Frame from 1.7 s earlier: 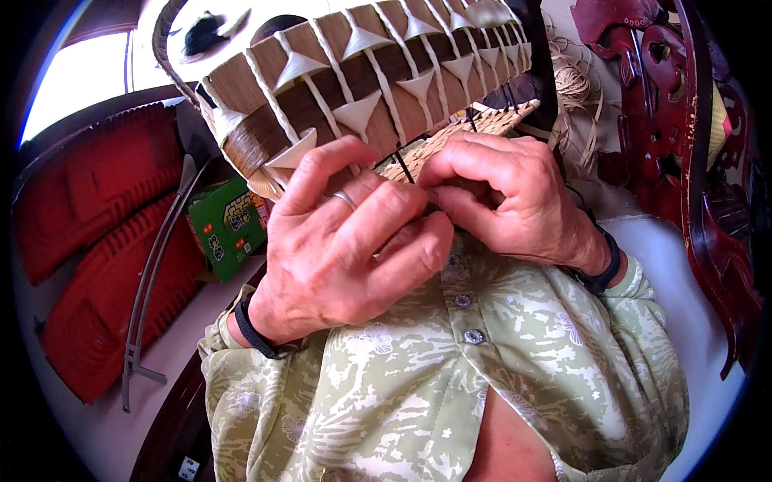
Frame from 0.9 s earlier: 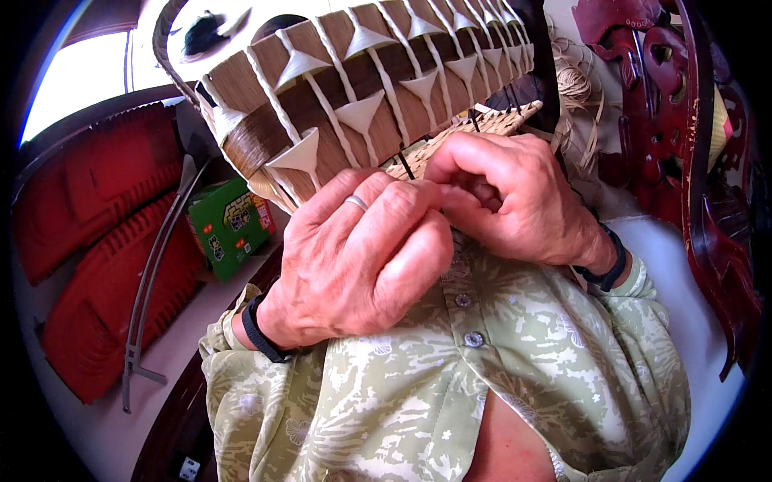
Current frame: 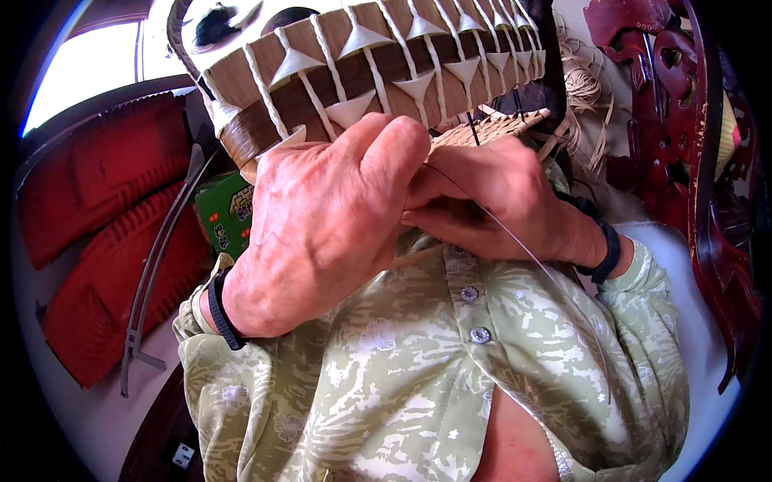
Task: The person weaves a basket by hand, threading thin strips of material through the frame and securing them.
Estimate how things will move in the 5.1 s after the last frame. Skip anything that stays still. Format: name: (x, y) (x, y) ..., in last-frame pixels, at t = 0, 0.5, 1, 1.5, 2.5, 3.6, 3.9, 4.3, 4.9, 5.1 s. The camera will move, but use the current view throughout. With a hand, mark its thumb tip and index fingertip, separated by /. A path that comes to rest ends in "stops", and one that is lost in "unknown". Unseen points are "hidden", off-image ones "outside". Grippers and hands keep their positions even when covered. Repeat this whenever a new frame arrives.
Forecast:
woven basket with handle: (372, 82) (378, 95) (379, 97) (379, 98) (368, 115) (373, 104) (370, 108) (366, 109) (382, 105) (384, 106)
thin dark thread: (513, 235) (464, 260) (445, 293) (425, 327) (392, 352) (408, 335) (409, 343) (407, 341) (395, 341) (397, 341)
left hand: (394, 174)/(402, 160) (400, 207)/(408, 188) (391, 265)/(403, 244) (386, 249)/(394, 236) (381, 259)/(388, 253) (393, 253)/(393, 251) (389, 255)/(393, 251) (385, 250)/(388, 249) stops
right hand: (414, 219)/(426, 197) (410, 204)/(430, 178) (408, 201)/(408, 181) (423, 212)/(430, 198) (417, 217)/(401, 216) (424, 217)/(414, 209) (424, 218)/(417, 208) (428, 213)/(418, 209) (421, 218)/(420, 207) (409, 230)/(419, 213)

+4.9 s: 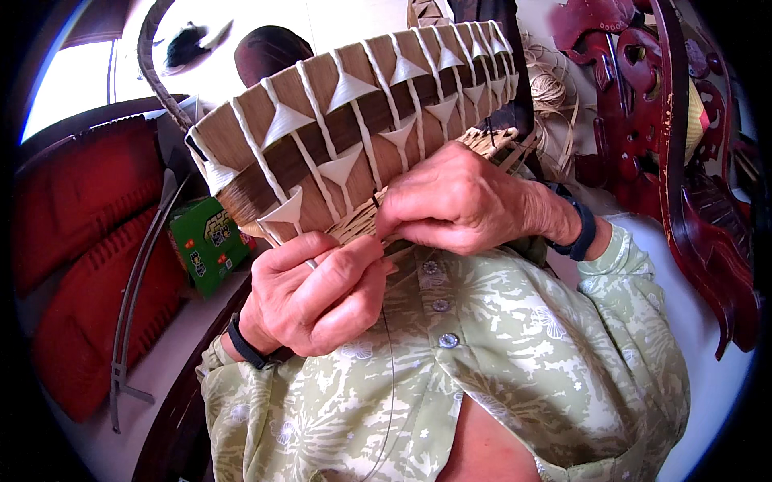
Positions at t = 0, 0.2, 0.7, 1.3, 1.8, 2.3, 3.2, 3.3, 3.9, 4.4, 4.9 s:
woven basket with handle: (359, 127) (362, 127) (357, 139) (350, 124) (357, 43) (385, 37) (329, 93) (323, 104) (354, 89) (349, 96) outside
left hand: (373, 267)/(371, 271) (369, 268)/(372, 268) (191, 175)/(169, 148) (211, 136)/(240, 142) (201, 23)/(222, 24) outside (161, 43)/(160, 43) (149, 64)/(152, 65) (161, 28)/(188, 57) (178, 51)/(178, 33) (434, 227)/(419, 133)
right hand: (403, 234)/(402, 224) (392, 247)/(402, 230) (400, 204)/(411, 197) (441, 184)/(437, 174) (498, 38)/(488, 26) (464, 119)/(463, 95) (529, 108)/(524, 111) (520, 103)/(514, 106) (503, 112)/(504, 116) (547, 85)/(543, 85) (563, 194)/(543, 183)

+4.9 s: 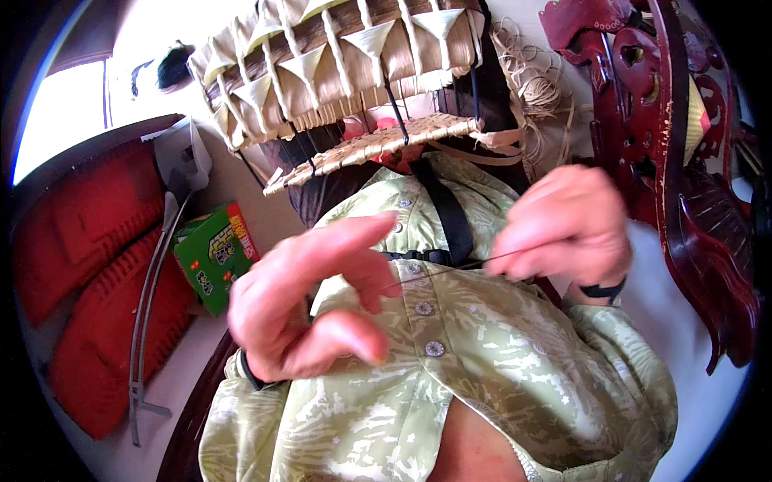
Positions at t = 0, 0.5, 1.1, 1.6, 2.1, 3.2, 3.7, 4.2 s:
woven basket with handle: (350, 72) (350, 72) (327, 70) (326, 74) (317, 80) (327, 90) (330, 93) (326, 96)
thin dark thread: (452, 268) (402, 219) (451, 130) (521, 309) (503, 340) hidden (509, 319) (457, 161)
left hand: (361, 330)/(361, 224) (379, 224)/(384, 212) (382, 145)/(394, 122) (392, 135)/(391, 143) (405, 158)/(404, 146) (398, 173)/(412, 150) (406, 176)/(407, 141) (416, 159)/(413, 146)
right hand: (524, 254)/(505, 242) (417, 233)/(415, 212) (468, 131)/(446, 116) (447, 136)/(436, 124) (446, 134)/(438, 123) (417, 151)/(448, 146) (431, 146)/(446, 140) (466, 174)/(447, 136)

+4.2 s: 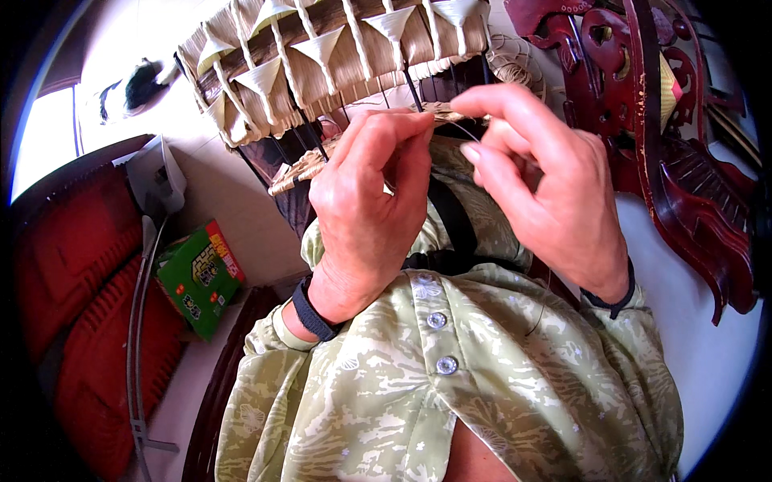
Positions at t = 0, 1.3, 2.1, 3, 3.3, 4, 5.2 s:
thin dark thread: (470, 135) (394, 245) (398, 245) (434, 153) (434, 177) (454, 179) (408, 171)
left hand: (423, 138)/(422, 124) (415, 157)/(409, 139) (406, 136)/(404, 126) (419, 178)/(432, 164) (426, 203)/(439, 189) (428, 206)/(452, 197) (382, 201)/(384, 185)
right hand: (482, 146)/(463, 108) (447, 121)/(448, 108) (439, 137)/(435, 125) (436, 121)/(406, 102) (441, 139)/(402, 106) (434, 122)/(430, 112) (454, 139)/(460, 131)

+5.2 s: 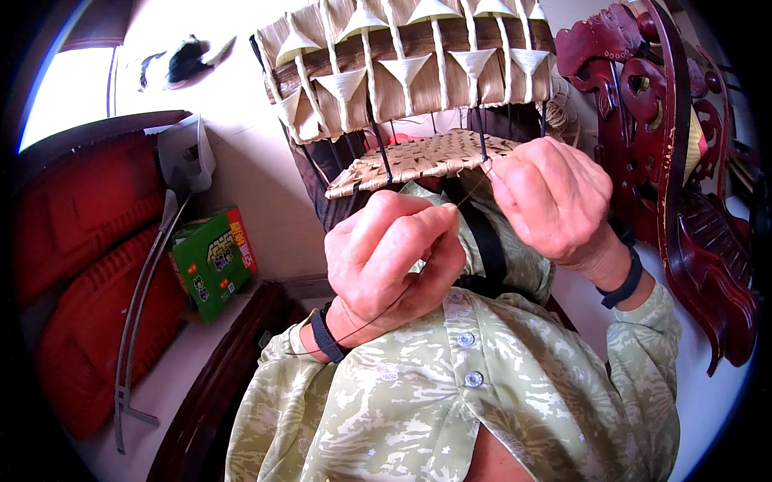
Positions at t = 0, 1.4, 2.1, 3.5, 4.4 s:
thin dark thread: (464, 199) hidden hidden (571, 160) (536, 180)
left hand: (435, 222)/(446, 209) (346, 106)/(341, 80) (388, 102)/(391, 78) (574, 153)/(566, 150) (513, 138)/(509, 129)
right hand: (507, 175)/(515, 169) (500, 118)/(498, 119) (521, 117)/(521, 120) (572, 181)/(563, 178) (652, 117)/(646, 108)

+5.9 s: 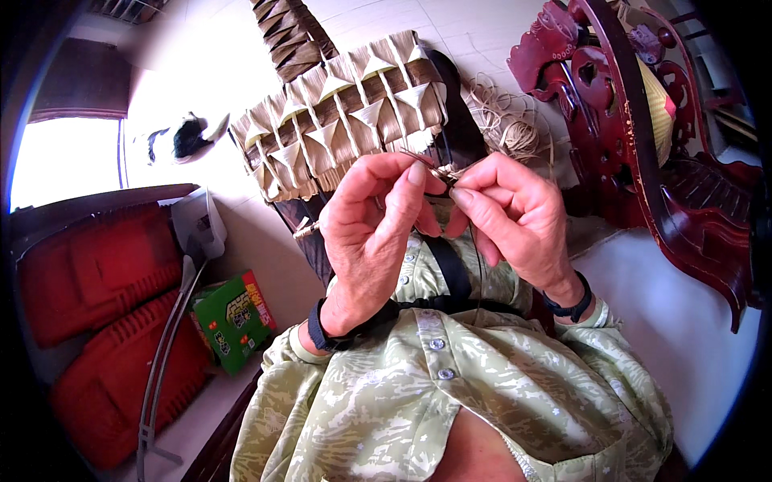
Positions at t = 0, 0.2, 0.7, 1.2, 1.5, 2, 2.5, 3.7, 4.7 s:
thin dark thread: (475, 247) (476, 247) (476, 251) (476, 255) (479, 257) (488, 252) (427, 151) (378, 204) (347, 212)
left hand: (411, 174)/(421, 159) (400, 172)/(408, 161) (395, 173)/(400, 166) (398, 182)/(398, 168) (397, 179)/(403, 170) (401, 188)/(404, 177) (394, 179)/(397, 178) (321, 229)/(320, 214) (344, 221)/(334, 213)
right hand: (462, 194)/(458, 196) (462, 194)/(458, 194) (461, 197)/(460, 197) (459, 200)/(459, 200) (461, 200)/(461, 200) (474, 199)/(469, 200) (552, 113)/(549, 115) (453, 197)/(445, 194) (370, 195)/(367, 192)

